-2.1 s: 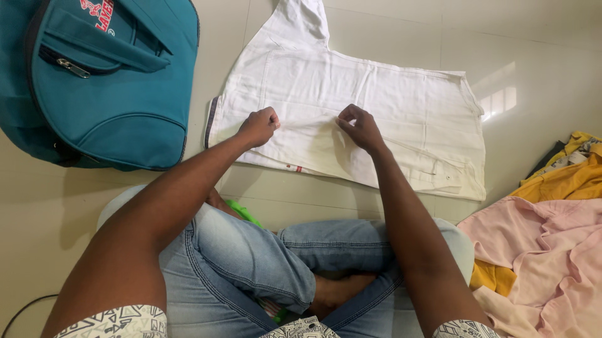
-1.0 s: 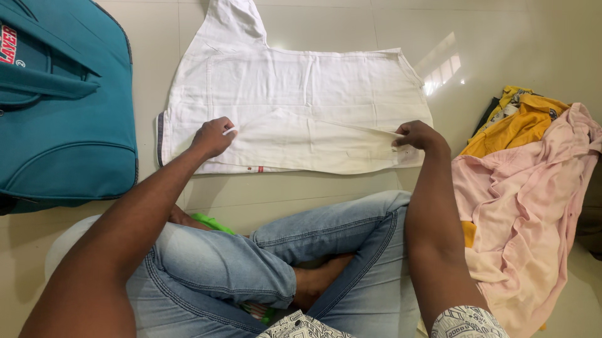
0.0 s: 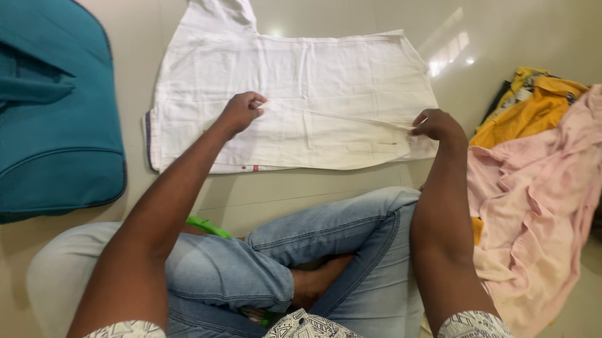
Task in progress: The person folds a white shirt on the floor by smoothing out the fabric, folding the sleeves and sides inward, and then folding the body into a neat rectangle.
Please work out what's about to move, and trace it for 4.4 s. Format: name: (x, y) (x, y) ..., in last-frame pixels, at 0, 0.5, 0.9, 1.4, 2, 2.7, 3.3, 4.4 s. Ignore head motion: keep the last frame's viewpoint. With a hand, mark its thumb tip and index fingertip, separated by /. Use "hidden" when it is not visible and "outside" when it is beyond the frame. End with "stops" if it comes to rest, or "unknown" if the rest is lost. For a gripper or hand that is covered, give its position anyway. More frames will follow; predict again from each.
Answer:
left hand: (263, 109)/(264, 103) (216, 105)/(220, 107) (194, 157)/(191, 143) (169, 156)/(179, 150) (186, 152)/(187, 150) (189, 160)/(183, 162) (190, 162)/(184, 161) (226, 136)/(218, 136)
right hand: (408, 133)/(413, 122) (270, 153)/(263, 122) (262, 150)/(255, 120) (260, 148)/(252, 120) (288, 124)/(283, 108) (416, 136)/(424, 133) (426, 128)/(437, 117) (263, 155)/(256, 124)

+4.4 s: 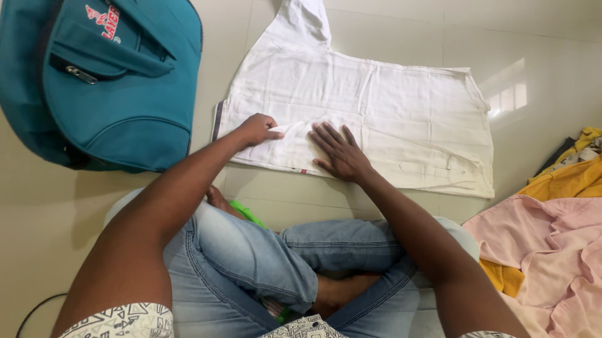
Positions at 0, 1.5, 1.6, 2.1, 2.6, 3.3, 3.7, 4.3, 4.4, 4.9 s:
left hand: (282, 137)/(274, 135) (271, 129)/(247, 110) (285, 128)/(266, 106) (304, 132)/(290, 107) (302, 130)/(290, 104) (299, 131)/(288, 105) (301, 131)/(289, 104) (251, 121)/(227, 105) (261, 119)/(239, 102) (280, 125)/(262, 104)
right hand: (316, 161)/(314, 131) (322, 143)/(326, 116) (321, 143)/(325, 117) (377, 151)/(383, 127) (414, 147)/(427, 126) (433, 153)/(451, 135) (412, 137)/(430, 117) (356, 147)/(367, 121) (355, 147)/(366, 121) (373, 139)/(385, 116)

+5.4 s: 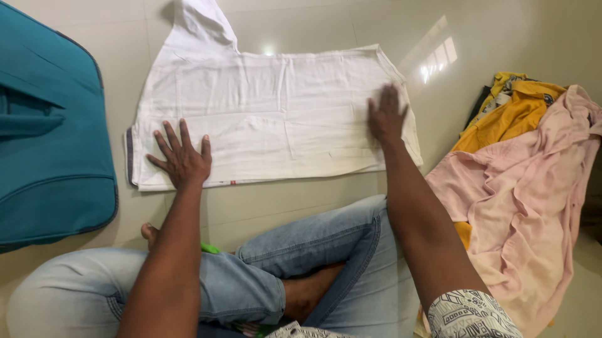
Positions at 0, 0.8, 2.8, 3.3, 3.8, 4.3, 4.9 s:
white shirt: (271, 115) (270, 105) (295, 110) (280, 108) (276, 105) (277, 105) (277, 110)
left hand: (208, 138)/(181, 120) (249, 119)/(234, 97) unknown
right hand: (369, 100)/(385, 83) (394, 84)/(402, 71) (405, 96)/(416, 96) (412, 78)/(414, 77) (370, 65)/(379, 46) (353, 51)/(365, 32) (375, 111)/(382, 87)

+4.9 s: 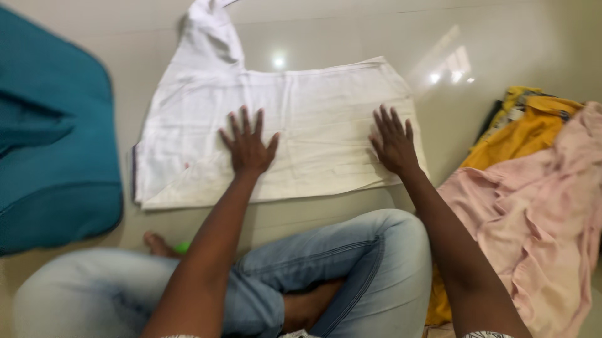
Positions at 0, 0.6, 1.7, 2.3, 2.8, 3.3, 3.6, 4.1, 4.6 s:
white shirt: (277, 131) (273, 146) (275, 145) (284, 139) (285, 141) (280, 137) (284, 139) (282, 144) (282, 180)
left hand: (276, 135)/(258, 110) (248, 162)/(225, 138) (262, 162)/(246, 137) (263, 156)/(246, 131) (247, 144)/(232, 128) (192, 69)/(167, 64) (192, 67)/(179, 61) (169, 78)/(153, 82) (163, 178)/(158, 178)
right hand: (377, 134)/(386, 111) (344, 156)/(351, 131) (370, 122)/(374, 123) (388, 81)/(390, 76) (396, 107)/(394, 103) (396, 90)/(394, 84) (396, 86)/(395, 81) (415, 104)/(415, 97) (417, 164)/(418, 155)

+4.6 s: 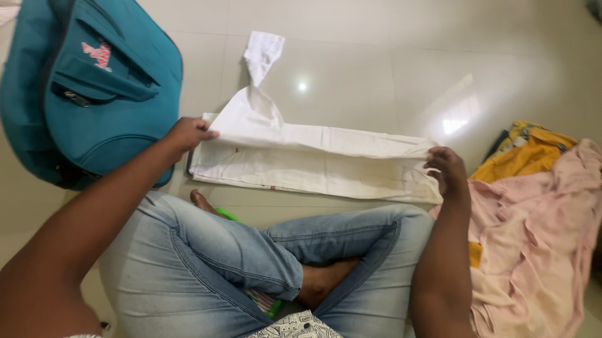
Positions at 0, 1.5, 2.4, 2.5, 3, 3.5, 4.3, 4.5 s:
left hand: (218, 136)/(212, 136) (205, 114)/(198, 110) (202, 119)/(199, 105) (202, 120)/(200, 105) (203, 126)/(192, 105) (213, 132)/(207, 128) (209, 132)/(205, 135) (209, 124)/(208, 123)
right hand: (432, 158)/(432, 151) (427, 171)/(427, 173) (430, 150)/(441, 149) (430, 149)/(440, 146) (432, 148)/(440, 149) (419, 160)/(423, 157) (418, 155)/(431, 150) (363, 151)/(372, 140)

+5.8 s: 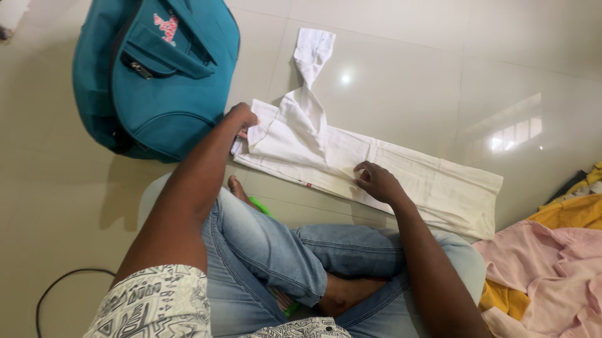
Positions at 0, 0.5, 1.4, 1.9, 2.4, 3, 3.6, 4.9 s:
white shirt: (359, 167) (364, 168) (361, 173) (361, 167) (369, 172) (346, 160) (355, 158) (346, 161)
left hand: (260, 122)/(254, 122) (311, 95)/(293, 85) (289, 181)/(296, 158) (302, 136)/(303, 132) (292, 128)/(294, 123) (291, 127)/(294, 114) (326, 159)/(331, 153) (274, 125)/(271, 115)
right hand: (356, 181)/(358, 173) (361, 181)/(362, 173) (401, 155)/(405, 149) (475, 116)/(477, 108) (454, 104)/(451, 97) (461, 169)/(454, 164) (469, 164)/(488, 148) (464, 189)/(477, 175)

